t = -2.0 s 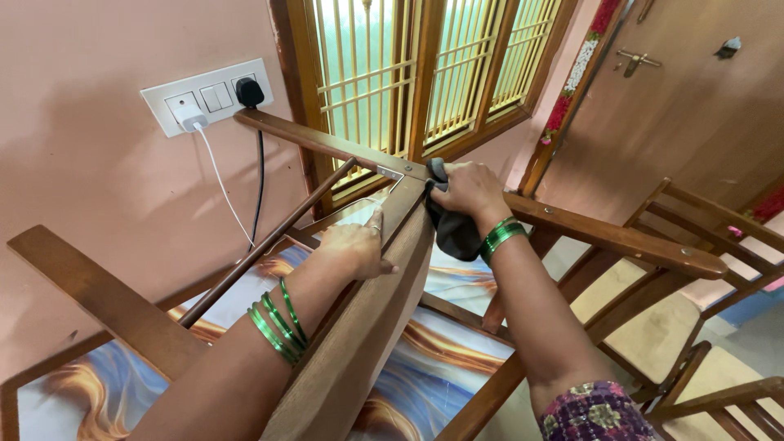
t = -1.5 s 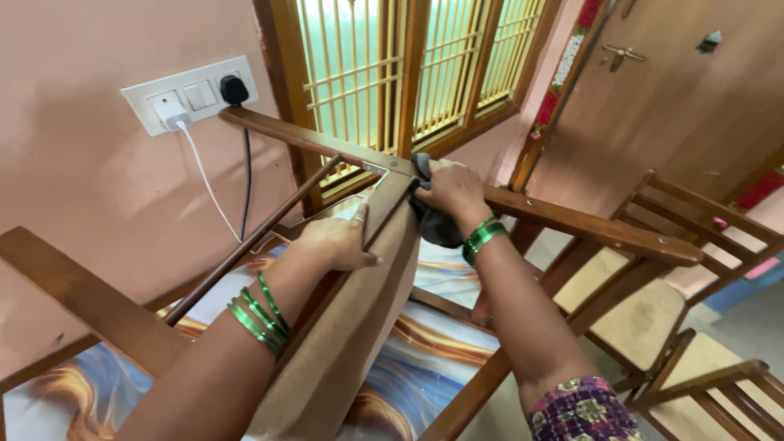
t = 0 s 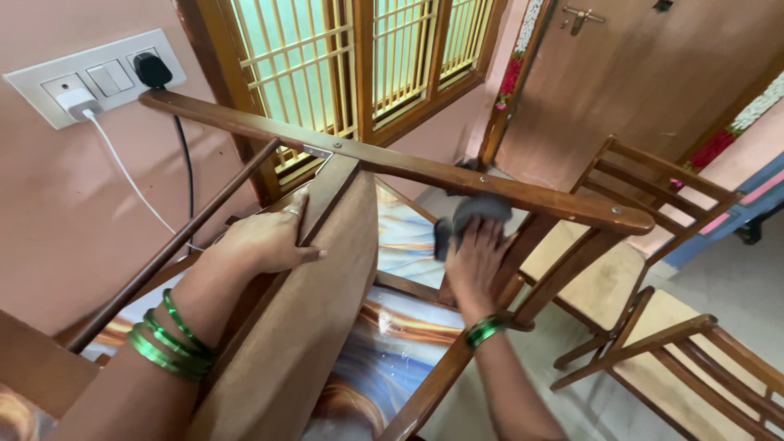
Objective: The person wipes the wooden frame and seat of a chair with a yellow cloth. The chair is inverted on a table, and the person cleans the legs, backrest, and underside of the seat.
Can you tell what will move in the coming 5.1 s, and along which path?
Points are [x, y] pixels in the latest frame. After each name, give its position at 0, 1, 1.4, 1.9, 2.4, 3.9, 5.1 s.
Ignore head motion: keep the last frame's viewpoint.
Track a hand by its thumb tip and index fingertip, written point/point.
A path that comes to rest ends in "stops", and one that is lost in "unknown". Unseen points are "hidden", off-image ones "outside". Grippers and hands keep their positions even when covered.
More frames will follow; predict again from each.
wooden chair with beige seat: [312, 294] [322, 284] [320, 287] [321, 288] [318, 291] [320, 272] [313, 289]
grey and yellow cloth: [472, 223] [466, 275] [454, 265] [446, 266] [435, 301] [417, 288] [523, 255]
right hand: [453, 242]/[472, 218] [476, 270]/[479, 238] [457, 240]/[479, 221] [460, 244]/[469, 230] [423, 316]/[442, 312] [380, 319]/[397, 285] [528, 240]/[537, 234]

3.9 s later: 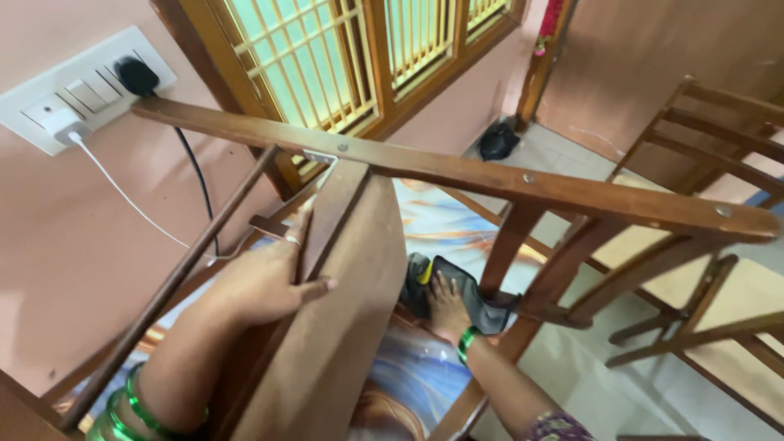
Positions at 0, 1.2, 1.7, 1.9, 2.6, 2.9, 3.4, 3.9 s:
wooden chair with beige seat: [337, 306] [332, 321] [331, 326] [331, 324] [333, 331] stops
grey and yellow cloth: [451, 289] [573, 255] [540, 297] [555, 267] [539, 295] [537, 309] [508, 317] [507, 322]
right hand: [414, 325]/[429, 286] [579, 238]/[589, 229] [519, 286]/[538, 272] [527, 257]/[561, 251] [518, 285]/[542, 274] [514, 305]/[533, 299] [479, 324]/[494, 294] [500, 334]/[499, 302]

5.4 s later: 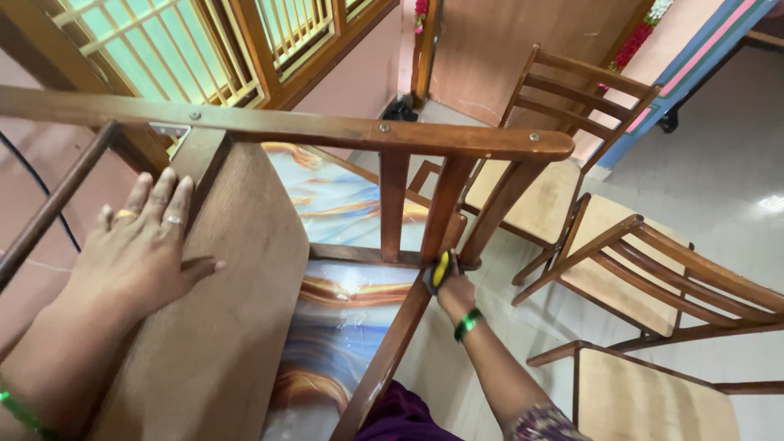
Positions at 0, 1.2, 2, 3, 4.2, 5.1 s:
wooden chair with beige seat: [227, 288] [228, 284] [228, 286] [218, 293] [217, 299] [201, 318]
grey and yellow cloth: [441, 271] [450, 293] [518, 203] [525, 196] [504, 220] [364, 290]
left hand: [222, 265]/[179, 177] [215, 263]/[181, 176] [217, 268]/[179, 180] [215, 271]/[183, 177] [215, 272]/[181, 179] [202, 270]/[178, 191]
right hand: [435, 276]/[455, 250] [458, 303]/[460, 266] [501, 195]/[520, 179] [497, 180]/[511, 176] [480, 209]/[498, 200] [349, 318]/[344, 281]

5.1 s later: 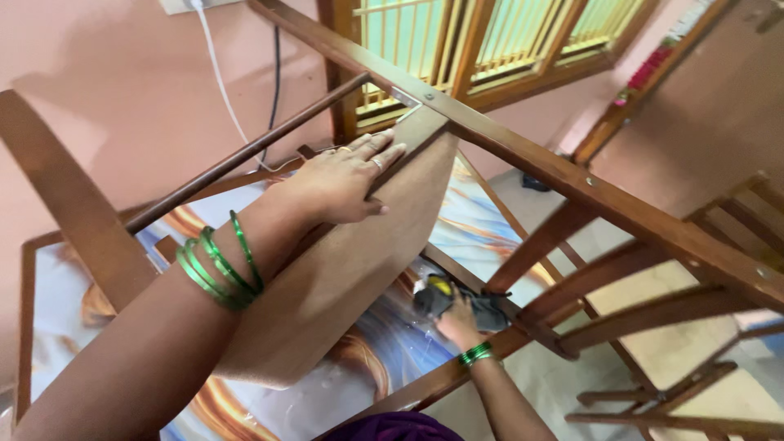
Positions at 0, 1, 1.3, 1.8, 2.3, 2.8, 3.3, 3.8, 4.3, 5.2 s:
wooden chair with beige seat: [361, 251] [346, 247] [328, 271] [267, 286] [248, 298] [253, 296] [273, 292] [300, 283] [295, 281] [354, 273]
grey and yellow cloth: [453, 303] [422, 304] [427, 301] [358, 250] [406, 195] [262, 274] [401, 188] [318, 244] [345, 246] [317, 161]
left hand: [382, 215]/[400, 145] [312, 256]/[303, 177] [192, 282]/[187, 260] [164, 253]/[149, 270] [162, 252]/[158, 271] [154, 252]/[162, 262] [164, 248]/[174, 250] [150, 257]/[158, 268] [136, 265]/[150, 270] [102, 171]/[47, 135]
right hand: [428, 318]/[440, 284] [380, 316]/[377, 290] [429, 297]/[433, 292] [263, 287]/[256, 229] [373, 155]/[379, 141] [211, 292]/[201, 259] [337, 168]/[350, 148] [265, 246]/[266, 216] [307, 282]/[277, 239] [275, 146]/[296, 142]

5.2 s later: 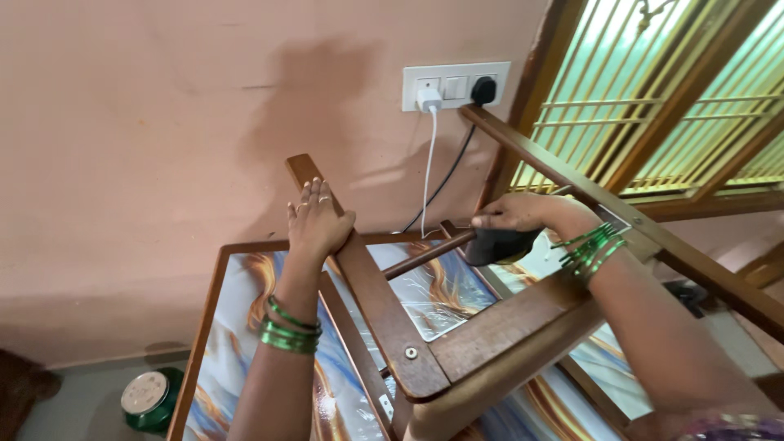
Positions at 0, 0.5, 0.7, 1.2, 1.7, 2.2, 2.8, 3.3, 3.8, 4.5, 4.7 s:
wooden chair with beige seat: [514, 349] [532, 360] [542, 359] [532, 371] [534, 361] [520, 328] [525, 377] [562, 389] [544, 397] outside outside
grey and yellow cloth: [500, 244] [467, 292] [549, 243] [424, 307] [551, 217] [718, 282] [782, 383] outside [779, 389] outside outside
left hand: [348, 214]/[321, 180] [334, 199]/[309, 170] [334, 200]/[309, 171] [331, 205]/[306, 172] [334, 204]/[295, 167] [333, 188]/[289, 170] [340, 195]/[279, 185] outside/[383, 376] [319, 428]/[371, 393] [367, 383]/[408, 355] [387, 356]/[421, 330]
right hand: [475, 225]/[480, 223] [454, 283]/[456, 270] [529, 243]/[521, 232] [408, 299]/[400, 293] [568, 217]/[551, 197] [729, 268]/[745, 272] [763, 368]/outside outside outside/[778, 414] outside outside

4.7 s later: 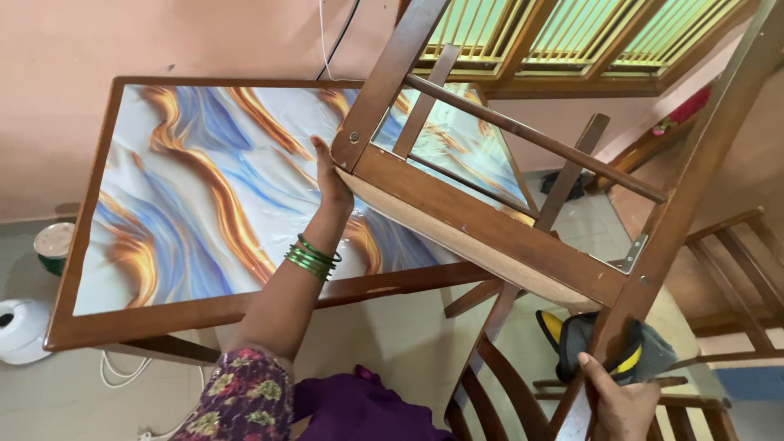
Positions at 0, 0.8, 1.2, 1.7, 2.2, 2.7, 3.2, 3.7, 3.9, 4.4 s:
wooden chair with beige seat: [484, 227] [431, 239] [406, 210] [394, 203] [402, 196] [411, 204] [412, 212] [412, 210] stops
grey and yellow cloth: [603, 347] [484, 388] [386, 336] [351, 318] [437, 323] [510, 259] [485, 237] [369, 257] [445, 253] [367, 252]
left hand: [312, 142]/[346, 131] [349, 159]/[327, 130] [362, 155]/[338, 114] [358, 254]/[353, 205] [374, 256]/[368, 228] [347, 225]/[320, 205] [341, 189]/[316, 157] [347, 177]/[321, 135] [348, 171]/[320, 129] [350, 169]/[319, 126]
right hand: [583, 358]/[614, 334] [456, 381]/[488, 369] [364, 325]/[393, 322] [328, 318]/[351, 302] [465, 314]/[461, 294] [551, 267]/[549, 263] [493, 235]/[510, 214] [360, 295]/[364, 282] [453, 272]/[462, 266] [366, 286]/[360, 264]

